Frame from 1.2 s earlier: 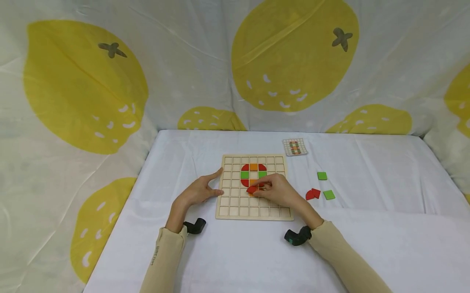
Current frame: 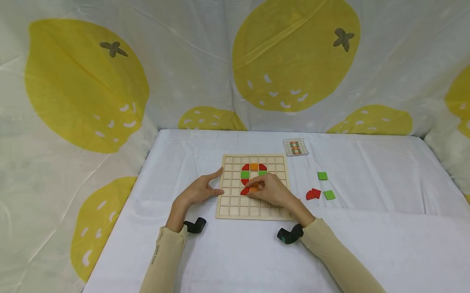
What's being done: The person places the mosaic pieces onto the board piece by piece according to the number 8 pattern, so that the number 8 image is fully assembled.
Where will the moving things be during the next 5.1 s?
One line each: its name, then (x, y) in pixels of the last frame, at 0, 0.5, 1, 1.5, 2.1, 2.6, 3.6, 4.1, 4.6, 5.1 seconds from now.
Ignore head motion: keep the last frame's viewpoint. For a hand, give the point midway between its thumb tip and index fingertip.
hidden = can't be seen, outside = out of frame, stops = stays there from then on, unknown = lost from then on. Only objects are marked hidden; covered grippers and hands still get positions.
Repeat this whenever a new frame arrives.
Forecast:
green square tile: (322, 176) (322, 176) (322, 176) (322, 176) (322, 175) (315, 180) (309, 183) (309, 183) (304, 183) (289, 186)
right hand: (241, 193) (241, 193) (265, 186) (304, 182) (323, 178) (314, 181) (307, 183) (309, 185) (303, 186) (288, 188)

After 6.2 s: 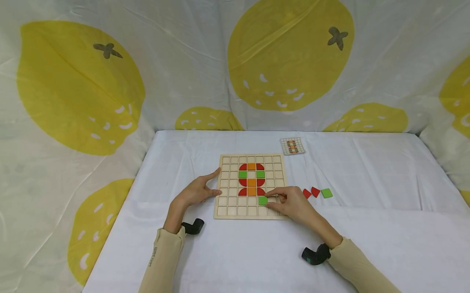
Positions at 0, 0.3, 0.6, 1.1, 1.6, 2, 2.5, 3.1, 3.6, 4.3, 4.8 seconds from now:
red quarter-circle tile: (306, 194) (306, 194) (306, 194) (306, 194) (306, 193) (306, 193) (302, 191) (300, 186) (300, 186) (299, 191) (298, 191)
right hand: (260, 203) (259, 203) (259, 202) (284, 189) (300, 194) (303, 197) (302, 194) (294, 191) (295, 189) (297, 193) (294, 193)

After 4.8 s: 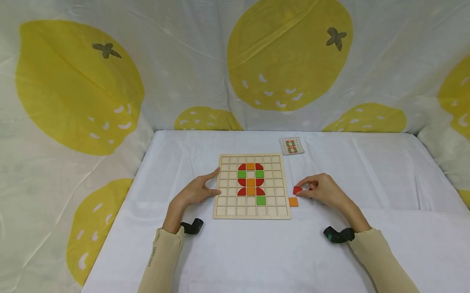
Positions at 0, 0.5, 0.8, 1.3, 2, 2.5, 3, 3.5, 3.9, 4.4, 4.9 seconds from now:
red quarter-circle tile: (297, 190) (273, 201) (266, 209) (264, 210) stops
right hand: (293, 193) (269, 203) (260, 212) (258, 212) (255, 212) (259, 207) (295, 189) (292, 204) (293, 201) (293, 198) (293, 205)

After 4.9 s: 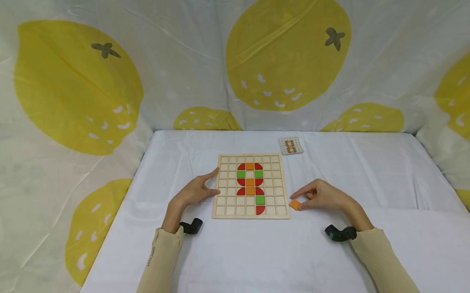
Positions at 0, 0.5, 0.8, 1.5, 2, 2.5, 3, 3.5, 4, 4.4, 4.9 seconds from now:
orange square tile: (295, 204) (293, 199) (293, 196) (280, 194) (258, 207) (255, 208) (253, 209) stops
right hand: (292, 205) (290, 201) (290, 198) (277, 196) (253, 208) (251, 211) (248, 211) (247, 212) (246, 212) (259, 201) (295, 184)

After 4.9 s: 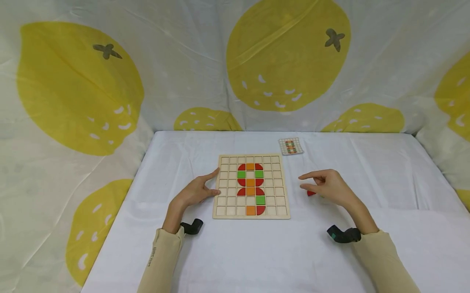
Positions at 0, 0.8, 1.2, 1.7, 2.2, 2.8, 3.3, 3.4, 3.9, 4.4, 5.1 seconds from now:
green square tile: (325, 192) (324, 192) (324, 192) (321, 190) (317, 185) (279, 192) (253, 200) (250, 200) (245, 201) (243, 200) (241, 201)
right hand: (296, 184) (319, 191) (323, 195) (321, 192) (317, 188) (278, 194) (251, 203) (248, 203) (241, 202) (240, 202) (237, 201)

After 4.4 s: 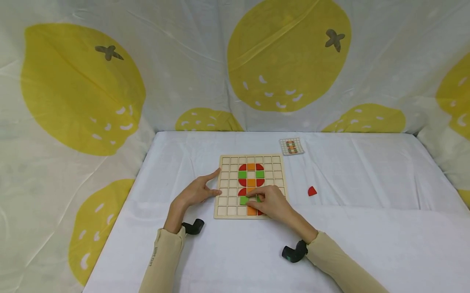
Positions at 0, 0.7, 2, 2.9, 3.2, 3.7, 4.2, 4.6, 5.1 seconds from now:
red quarter-circle tile: (312, 191) (312, 191) (312, 191) (306, 190) (306, 189) (281, 193) (249, 207) (243, 210) (242, 209)
right hand: (241, 202) (238, 201) (307, 191) (305, 192) (304, 192) (278, 196) (247, 210) (240, 213) (239, 212)

